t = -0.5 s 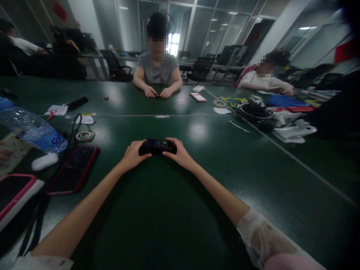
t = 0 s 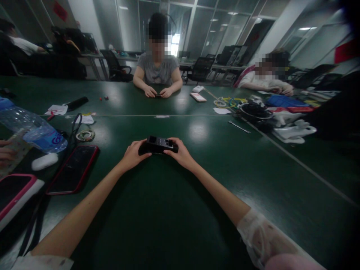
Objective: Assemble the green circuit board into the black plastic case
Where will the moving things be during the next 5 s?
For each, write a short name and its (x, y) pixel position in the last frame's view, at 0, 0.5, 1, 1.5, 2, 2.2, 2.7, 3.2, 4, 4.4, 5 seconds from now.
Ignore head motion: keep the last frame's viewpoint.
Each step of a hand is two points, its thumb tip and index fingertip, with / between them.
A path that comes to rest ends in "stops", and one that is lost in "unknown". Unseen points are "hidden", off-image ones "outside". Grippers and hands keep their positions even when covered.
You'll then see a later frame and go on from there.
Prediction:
black plastic case: (161, 145) (165, 137) (181, 135) (180, 137) (180, 137) (180, 136) (163, 140) (159, 144) stops
right hand: (165, 152)/(168, 140) (171, 144)/(174, 136) (182, 140)/(189, 135) (182, 141)/(196, 130) (182, 142)/(190, 133) (182, 140)/(188, 134) (170, 147)/(173, 134) (166, 151)/(166, 138) stops

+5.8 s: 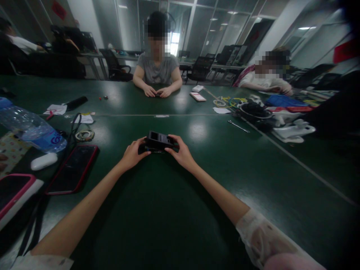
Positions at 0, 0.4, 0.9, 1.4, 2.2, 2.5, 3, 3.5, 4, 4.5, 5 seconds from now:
black plastic case: (162, 141) (164, 139) (170, 134) (184, 133) (183, 136) stops
right hand: (167, 149)/(169, 136) (168, 147)/(171, 135) (172, 143)/(178, 133) (184, 140)/(193, 133) (183, 140)/(193, 133) (183, 140)/(193, 133) (183, 139)/(191, 134) stops

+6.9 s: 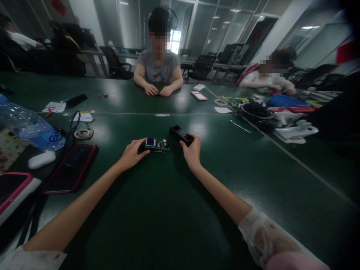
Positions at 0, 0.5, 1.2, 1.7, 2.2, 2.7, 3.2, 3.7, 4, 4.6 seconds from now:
black plastic case: (182, 136) (170, 133) (159, 143) (158, 145) (158, 145) (160, 144) (161, 142) (162, 140) (165, 138) (181, 130)
right hand: (183, 141)/(190, 134) (175, 142)/(181, 129) (166, 150)/(166, 136) (165, 151)/(165, 138) (165, 153)/(165, 138) (166, 151)/(166, 138) (167, 151)/(167, 137) (167, 149)/(169, 136) (168, 146)/(173, 134) (182, 139)/(191, 131)

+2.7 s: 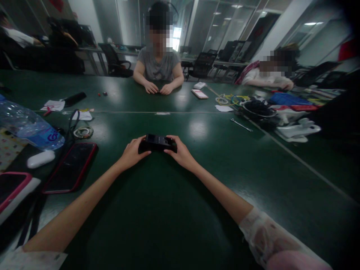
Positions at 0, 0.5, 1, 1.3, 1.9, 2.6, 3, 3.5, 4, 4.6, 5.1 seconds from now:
black plastic case: (160, 143) (161, 141) (163, 139) (166, 136) (182, 129) (183, 135) (183, 135) (182, 131) (164, 136) (161, 140) (159, 141)
right hand: (166, 150)/(167, 137) (167, 150)/(168, 136) (168, 148)/(170, 134) (169, 145)/(173, 133) (182, 138)/(192, 129) (185, 139)/(195, 131) (184, 140)/(193, 131) (183, 138)/(191, 131) (170, 145)/(173, 132) (167, 148)/(169, 134) (166, 148)/(167, 134)

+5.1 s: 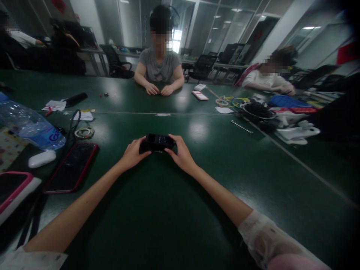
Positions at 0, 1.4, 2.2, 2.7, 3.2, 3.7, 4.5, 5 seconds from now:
black plastic case: (160, 142) (160, 145) (162, 144) (164, 143) (166, 138) (176, 131) (183, 136) (183, 136)
right hand: (167, 149)/(168, 135) (166, 153)/(166, 139) (168, 151)/(168, 139) (168, 150)/(169, 138) (170, 148)/(173, 136) (178, 140)/(184, 132) (184, 141)/(195, 132) (185, 141)/(196, 131)

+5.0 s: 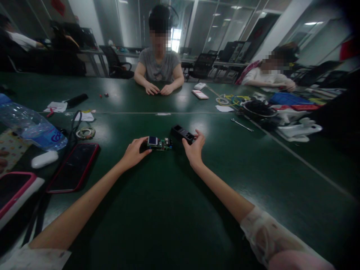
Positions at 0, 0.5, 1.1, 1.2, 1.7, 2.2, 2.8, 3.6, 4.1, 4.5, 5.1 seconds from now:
black plastic case: (183, 135) (183, 135) (182, 134) (182, 133) (166, 136) (162, 141) stops
right hand: (186, 140)/(196, 130) (184, 140)/(193, 131) (184, 140)/(191, 133) (183, 139)/(191, 133) (171, 145)/(175, 132) (169, 148)/(169, 135) stops

